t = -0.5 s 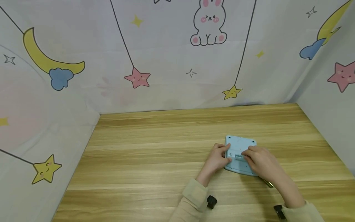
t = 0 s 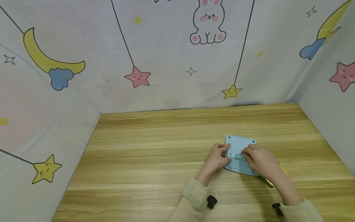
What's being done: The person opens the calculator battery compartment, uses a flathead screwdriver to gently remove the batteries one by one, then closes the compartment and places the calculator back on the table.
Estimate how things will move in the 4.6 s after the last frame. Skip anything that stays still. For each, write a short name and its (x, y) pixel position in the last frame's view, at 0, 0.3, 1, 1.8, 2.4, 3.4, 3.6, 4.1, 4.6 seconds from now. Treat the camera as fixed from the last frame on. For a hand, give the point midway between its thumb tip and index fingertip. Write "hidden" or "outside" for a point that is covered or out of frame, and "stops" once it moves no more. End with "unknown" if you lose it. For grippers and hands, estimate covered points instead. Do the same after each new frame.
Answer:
right hand: (238, 155) (238, 154) (237, 154) (239, 157) (243, 157) (253, 155) stops

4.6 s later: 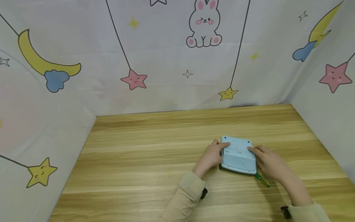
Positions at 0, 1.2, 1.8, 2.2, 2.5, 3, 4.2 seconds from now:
light blue calculator: (239, 155) (238, 154) (237, 152) (238, 151) (238, 149) (240, 146) (234, 150)
left hand: (220, 149) (218, 146) (217, 144) (216, 142) stops

